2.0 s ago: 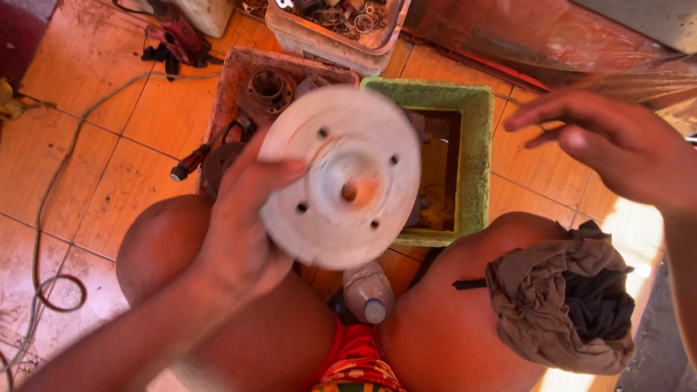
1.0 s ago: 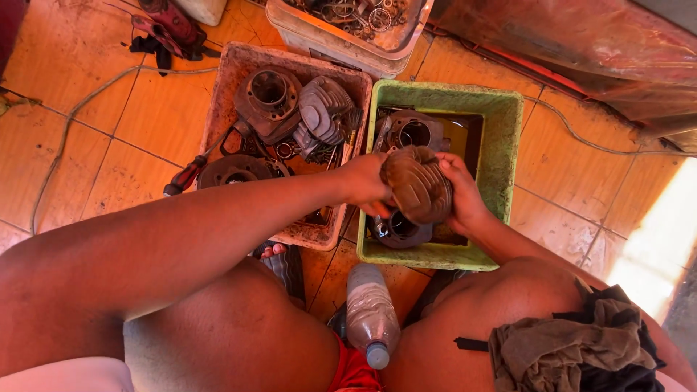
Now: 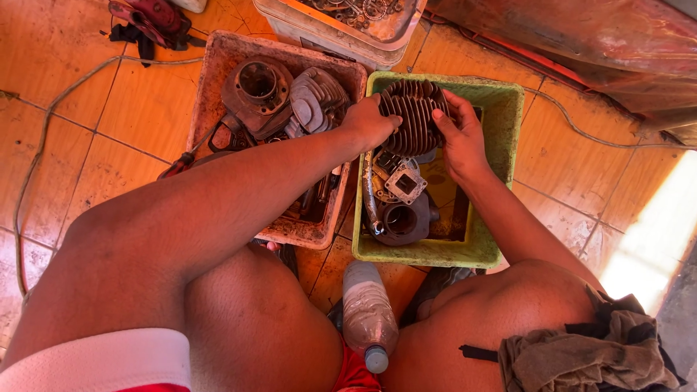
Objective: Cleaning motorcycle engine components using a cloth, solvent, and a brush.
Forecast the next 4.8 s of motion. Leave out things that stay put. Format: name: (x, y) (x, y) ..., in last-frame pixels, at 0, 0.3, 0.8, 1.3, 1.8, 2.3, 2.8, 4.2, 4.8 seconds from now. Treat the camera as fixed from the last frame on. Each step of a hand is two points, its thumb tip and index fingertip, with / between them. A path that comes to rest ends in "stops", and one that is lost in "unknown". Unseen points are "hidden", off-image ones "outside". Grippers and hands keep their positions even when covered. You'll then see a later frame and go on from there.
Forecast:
dark finned cylinder head: (413, 118) (414, 112) (414, 111) (418, 117) (417, 132) (414, 130) stops
dusty grey finned cylinder head: (318, 100) (318, 100) (318, 100) (318, 100) (318, 100) (318, 100) (318, 100) (314, 98) (320, 127)
left hand: (398, 114)/(375, 95) (406, 116)/(390, 110) (395, 110)/(378, 104) (399, 117)/(388, 127) (402, 142)/(387, 160) (398, 147)/(400, 108) (397, 156)/(393, 121) (294, 129)/(337, 107) (298, 126)/(333, 108)
right hand: (433, 109)/(443, 90) (437, 109)/(442, 82) (431, 101)/(435, 77) (434, 118)/(441, 83) (423, 122)/(424, 95) (424, 110)/(424, 91) (430, 112)/(428, 99) unknown

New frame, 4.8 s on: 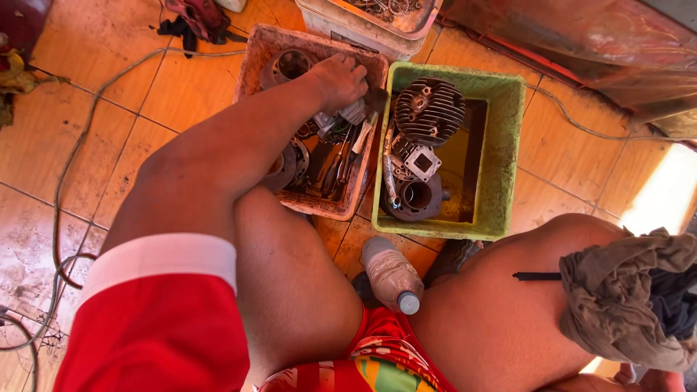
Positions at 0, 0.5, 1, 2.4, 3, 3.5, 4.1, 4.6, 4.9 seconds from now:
dusty grey finned cylinder head: (348, 100) (328, 121) (392, 248) (319, 180) (297, 86) (298, 73) (292, 74) (311, 110) (321, 128)
plastic bottle with blue cap: (392, 273) (392, 273) (392, 273) (392, 273) (392, 273) (392, 273) (392, 273) (392, 273) (369, 272)
left hand: (326, 103)/(358, 89) (309, 159)/(322, 103) (366, 268)/(371, 259) (316, 137)/(320, 151) (259, 20)/(288, 40) (260, 0)/(312, 12) (251, 0)/(297, 21) (289, 56)/(310, 77) (311, 87)/(313, 101)

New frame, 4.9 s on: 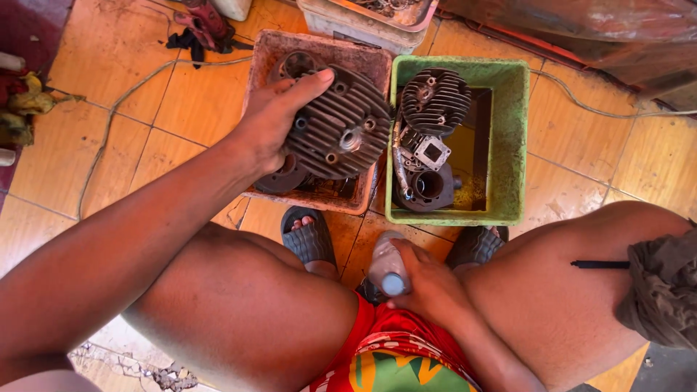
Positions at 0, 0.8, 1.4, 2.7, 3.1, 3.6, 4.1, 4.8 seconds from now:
dusty grey finned cylinder head: (339, 123) (331, 135) (334, 132) (343, 155) (340, 149) (343, 149) stops
plastic bottle with blue cap: (390, 265) (384, 219) (452, 235) (430, 298) (432, 299) (430, 289) (438, 276) (438, 271)
left hand: (328, 83)/(329, 99) (335, 86)/(326, 111) (330, 88)/(306, 101) (362, 137)/(319, 120) (354, 122)/(313, 114) (360, 144)/(325, 108) (355, 179)/(347, 132) (354, 179)/(351, 141)
right hand: (392, 307)/(396, 242) (364, 230)/(395, 209) (447, 259)/(457, 195) (398, 265)/(391, 270) (401, 264)/(393, 270) (412, 257)/(400, 265) (429, 239)/(414, 249) (429, 233)/(415, 247)

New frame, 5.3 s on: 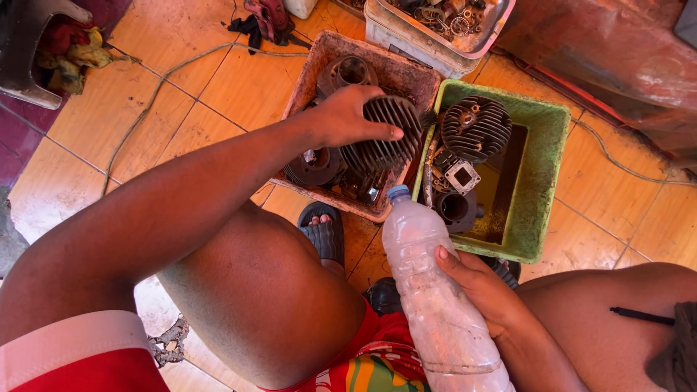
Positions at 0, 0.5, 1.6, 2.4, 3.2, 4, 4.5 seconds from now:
dusty grey finned cylinder head: (383, 134) (381, 133) (363, 131) (365, 163) (370, 107) (386, 162) (388, 166)
plastic bottle with blue cap: (441, 296) (438, 300) (448, 295) (457, 292) (450, 293) (474, 296) (480, 311)
left hand: (400, 136)/(380, 96) (395, 104)/(371, 86) (373, 85)/(369, 101) (368, 187)/(383, 160) (352, 58)/(364, 62) (366, 164)/(394, 169) (382, 181)/(392, 189)
right hand: (439, 251)/(422, 264) (429, 260)/(416, 274) (436, 260)/(419, 270) (451, 257)/(433, 270) (448, 260)/(428, 266) (463, 260)/(443, 272) (459, 267)/(440, 283)

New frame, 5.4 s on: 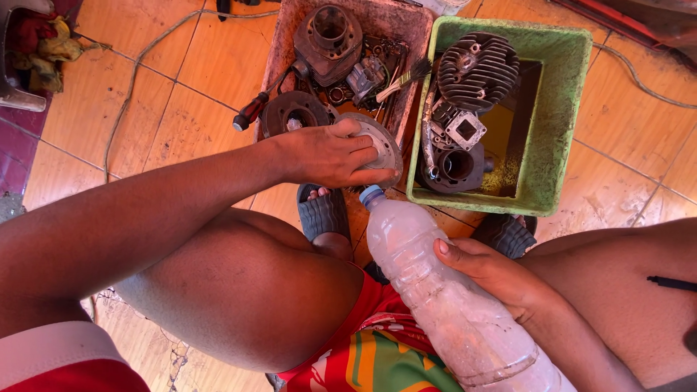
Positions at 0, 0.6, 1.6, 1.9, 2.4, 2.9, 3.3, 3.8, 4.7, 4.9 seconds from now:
dusty grey finned cylinder head: (364, 150) (359, 153) (343, 37) (343, 31) outside outside (356, 13) (373, 132) (386, 157) (383, 157)
plastic bottle with blue cap: (452, 299) (451, 293) (370, 231) (394, 231) stops
wooden-handled paintbrush: (396, 84) (396, 84) (396, 84) (396, 84) (386, 72) (375, 60) hidden (555, 328) (559, 306) (504, 310)
left hand: (359, 158)/(390, 170) (344, 167)/(374, 134) (320, 17)/(326, 14) (312, 13)/(325, 5) outside outside (298, 29)/(327, 2) (318, 157)/(338, 135) (356, 195)/(352, 187) (351, 188)/(353, 183)
right hand: (438, 246)/(418, 265) (422, 233)/(412, 252) (373, 258)/(365, 220) (416, 228)/(412, 218) (392, 98)/(385, 82) (405, 83)/(406, 74) (557, 68)/(565, 62) (531, 220)/(571, 226) (513, 237)/(537, 228) (471, 259)/(487, 250)

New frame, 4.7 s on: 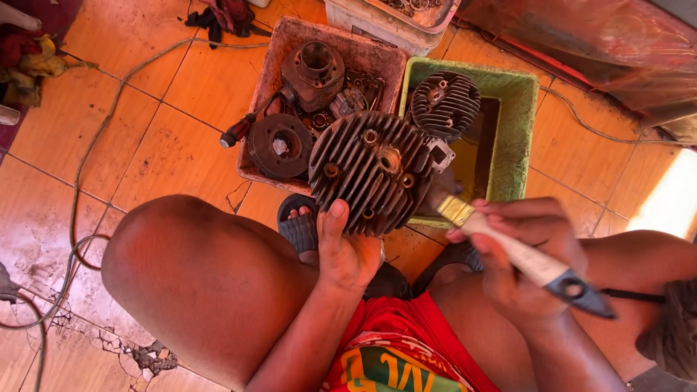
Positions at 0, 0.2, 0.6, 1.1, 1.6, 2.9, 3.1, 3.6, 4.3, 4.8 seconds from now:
dusty grey finned cylinder head: (370, 172) (367, 173) (371, 177) (371, 178) (371, 177) (371, 181) (366, 178) (367, 180) (386, 187) (382, 190)
wooden-handled paintbrush: (514, 250) (476, 266) (521, 248) (527, 241) (527, 207) (525, 222) (473, 250) (490, 243) (566, 209) (523, 237)
left hand: (342, 206)/(339, 200) (338, 201)/(339, 197) (342, 200)/(345, 193) (343, 201)/(342, 195) (347, 200)/(338, 188) (344, 200)/(338, 179) (340, 198)/(337, 184) (340, 201)/(335, 198) (364, 208)/(355, 183) (361, 210)/(350, 189)
right hand: (482, 234)/(501, 227) (447, 257)/(461, 249) (479, 237)/(494, 231) (483, 223)/(497, 219) (493, 200)/(495, 202) (483, 217)/(492, 214) (443, 248)/(452, 247) (452, 241)/(462, 238) (530, 202)/(536, 202) (487, 224)/(475, 233)

